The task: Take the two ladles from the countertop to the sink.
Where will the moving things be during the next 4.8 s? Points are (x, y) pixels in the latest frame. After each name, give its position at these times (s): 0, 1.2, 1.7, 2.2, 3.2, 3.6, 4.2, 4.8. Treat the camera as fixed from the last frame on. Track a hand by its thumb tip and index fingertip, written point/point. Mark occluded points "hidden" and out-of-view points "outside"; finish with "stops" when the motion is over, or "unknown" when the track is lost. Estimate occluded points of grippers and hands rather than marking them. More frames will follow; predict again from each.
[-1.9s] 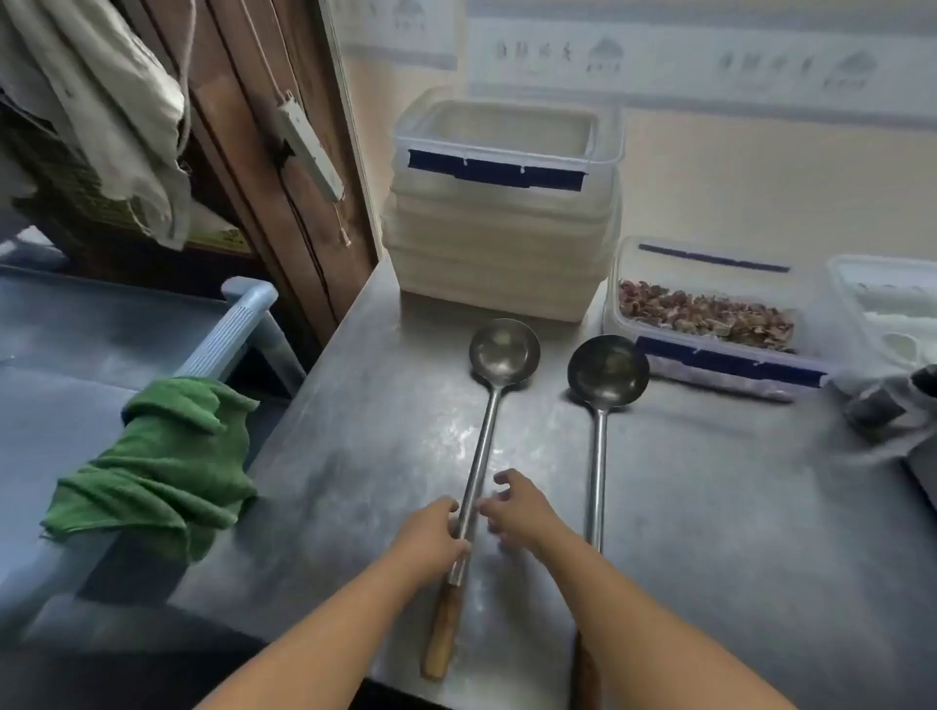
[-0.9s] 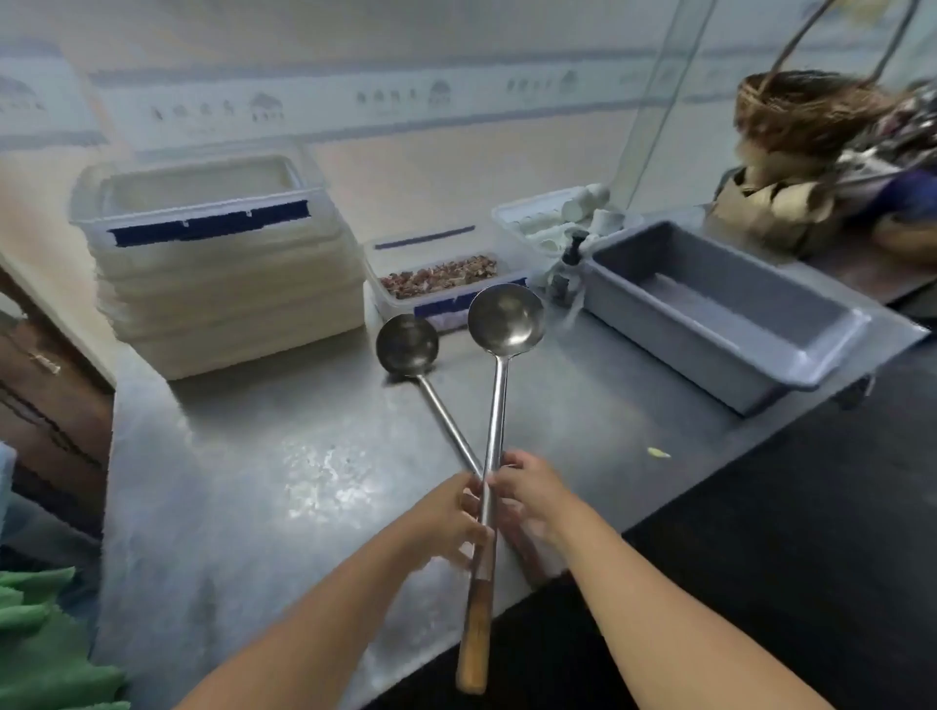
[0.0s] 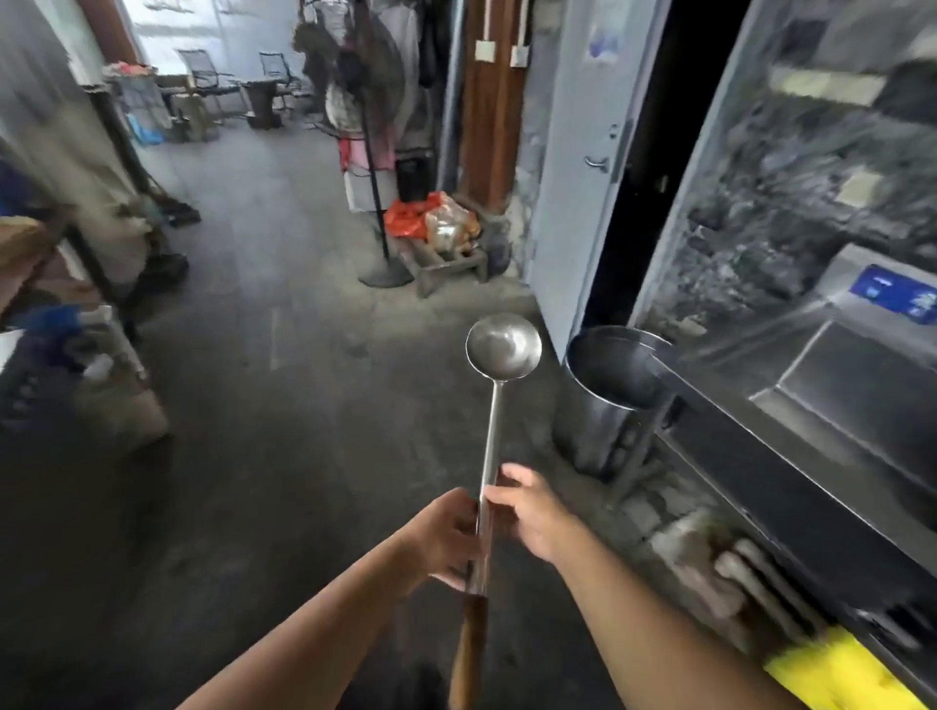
steel ladle with light wooden handle: (489, 476) (796, 377) (800, 404) (795, 417) (773, 428) stops
left hand: (482, 545)/(497, 538) (799, 375)/(800, 374) (802, 394)/(804, 397) (796, 409)/(794, 411) (802, 407)/(801, 414) outside outside unknown
right hand: (480, 496)/(483, 479) (790, 377)/(784, 374) (797, 406)/(790, 402) (795, 415)/(792, 408) (830, 439)/(834, 445) outside outside unknown

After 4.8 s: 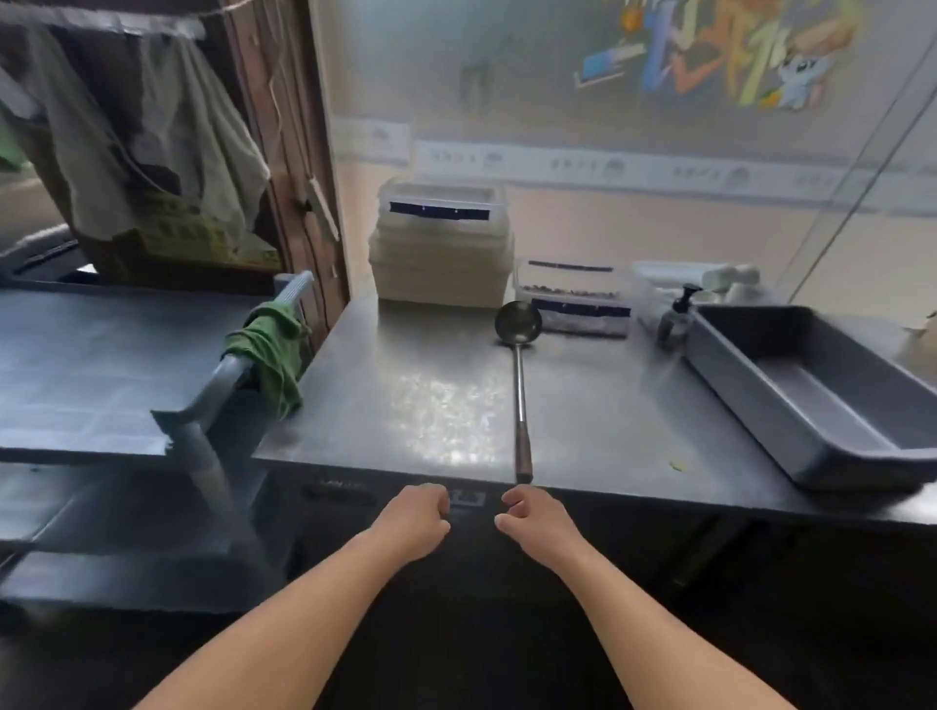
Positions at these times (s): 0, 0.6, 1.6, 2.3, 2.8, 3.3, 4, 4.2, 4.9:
steel ladle with dark wooden handle: (520, 392) (520, 392) (535, 391) outside hidden hidden hidden hidden hidden
left hand: (446, 519)/(448, 507) (526, 409)/(517, 400) (536, 419)/(537, 410) outside unknown
right hand: (495, 516)/(501, 499) (530, 395)/(537, 393) (530, 401)/(528, 395) outside unknown

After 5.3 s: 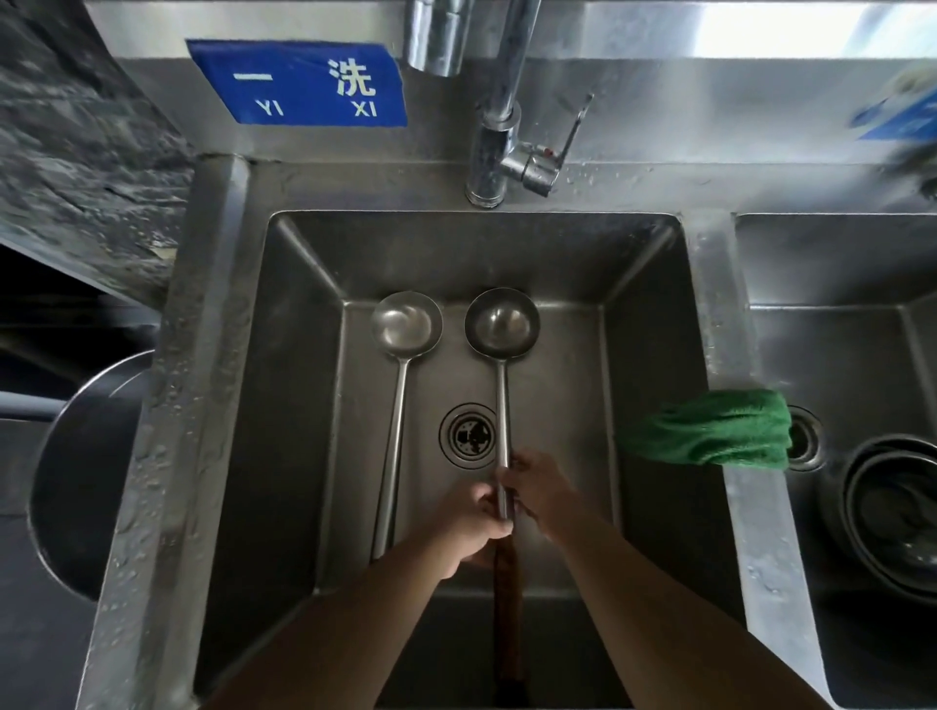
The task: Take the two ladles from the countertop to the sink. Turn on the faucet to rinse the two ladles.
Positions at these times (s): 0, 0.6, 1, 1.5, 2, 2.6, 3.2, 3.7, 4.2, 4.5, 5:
left hand: (514, 528)/(511, 506) (520, 525)/(504, 509) (475, 345)/(466, 326) (524, 117)/(523, 112) (521, 113)/(505, 92) (520, 109)/(512, 101) (518, 109)/(511, 94) (507, 147)/(483, 142) (414, 383)/(410, 387) (402, 437)/(393, 448) (387, 446)/(400, 466)
right hand: (495, 479)/(495, 475) (496, 472)/(499, 482) (516, 304)/(534, 298) (514, 142)/(523, 148) (515, 143)/(532, 148) (520, 145)/(527, 145) (519, 145)/(526, 146) (508, 165)/(503, 182) (414, 386)/(404, 394) (392, 419)/(390, 428) (385, 419)/(383, 426)

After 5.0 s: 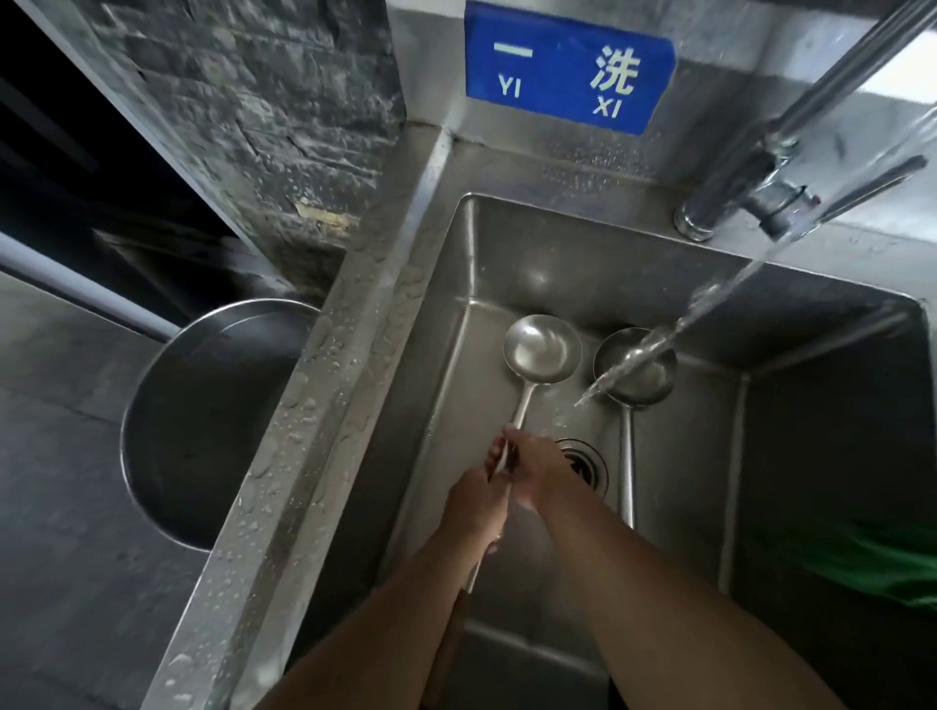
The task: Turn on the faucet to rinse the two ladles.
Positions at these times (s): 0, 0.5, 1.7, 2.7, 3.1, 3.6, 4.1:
steel ladle with light wooden handle: (499, 471) (544, 436) (572, 406) (564, 389) (575, 393) (471, 391) (309, 463)
left hand: (505, 463)/(507, 488) (565, 453)/(520, 450) (511, 441)/(477, 420) (434, 382)/(424, 371) (442, 389)/(430, 389) (326, 389)/(320, 385) (568, 380)/(550, 387)
right hand: (501, 433)/(503, 440) (586, 401)/(576, 403) (668, 363)/(651, 359) (693, 319)/(690, 361) (667, 326)/(660, 366) (717, 343)/(715, 373) (585, 341)/(493, 328)

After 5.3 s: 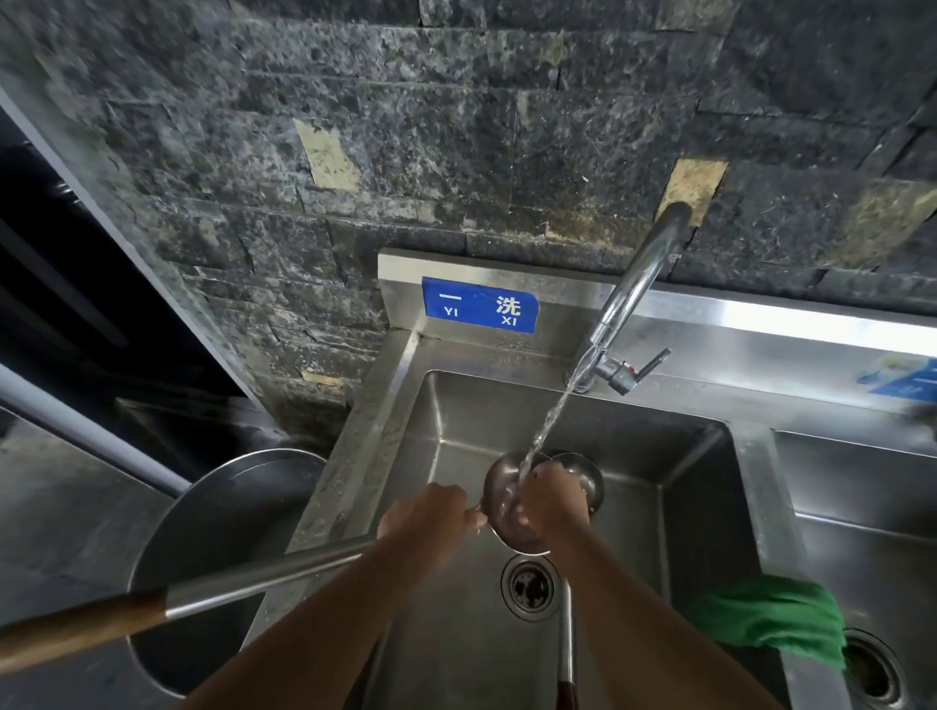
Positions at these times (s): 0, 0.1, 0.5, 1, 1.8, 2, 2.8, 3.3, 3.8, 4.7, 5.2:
steel ladle with light wooden handle: (329, 555) (334, 554) (328, 573) (348, 605) (331, 603) (339, 595) (463, 601) (465, 578) (441, 575) (436, 586) (433, 587)
left hand: (485, 509)/(457, 519) (488, 509)/(459, 520) (481, 504)/(465, 506) (503, 526)/(484, 524) (481, 515)/(460, 517) (492, 510)/(472, 508) (501, 445)/(517, 493) (458, 547)/(478, 593) (434, 550)/(447, 591) (428, 572)/(442, 611) (447, 592)/(444, 580)
right hand: (531, 487)/(528, 496) (515, 503)/(508, 524) (561, 452)/(547, 464) (498, 481)/(515, 482) (527, 475)/(531, 491) (501, 482)/(506, 480) (508, 446)/(468, 463) (482, 459)/(475, 476) (434, 524)/(426, 524) (439, 550)/(435, 551) (511, 574)/(507, 573)

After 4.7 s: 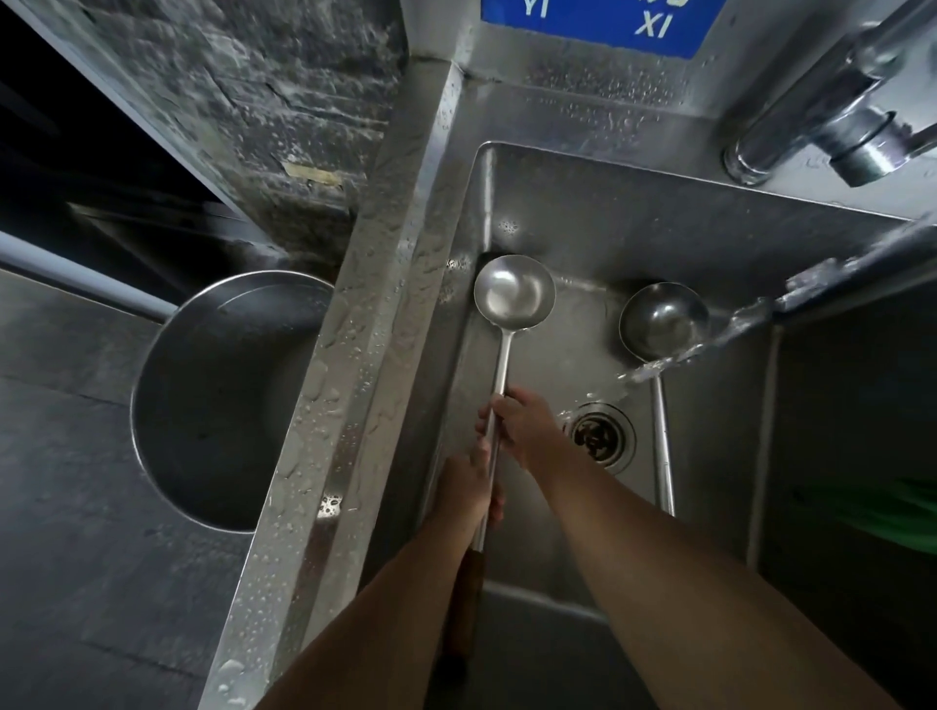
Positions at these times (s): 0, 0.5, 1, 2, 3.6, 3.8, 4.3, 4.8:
steel ladle with dark wooden handle: (665, 483) (665, 483) (684, 511) (753, 351) (559, 429) (620, 414) (491, 427) (317, 525)
left hand: (482, 435)/(501, 478) (513, 466)/(505, 447) (700, 578)/(692, 566) (665, 344)/(586, 339) (502, 430)/(405, 453) (565, 417)/(471, 421) (425, 423)/(361, 457) (628, 387)/(592, 398)
right hand: (491, 404)/(487, 407) (600, 448)/(597, 449) (636, 513)/(644, 513) (708, 279)/(676, 327) (708, 340)/(728, 379) (572, 336)/(559, 400) (740, 342)/(741, 374) (635, 371)/(549, 366)

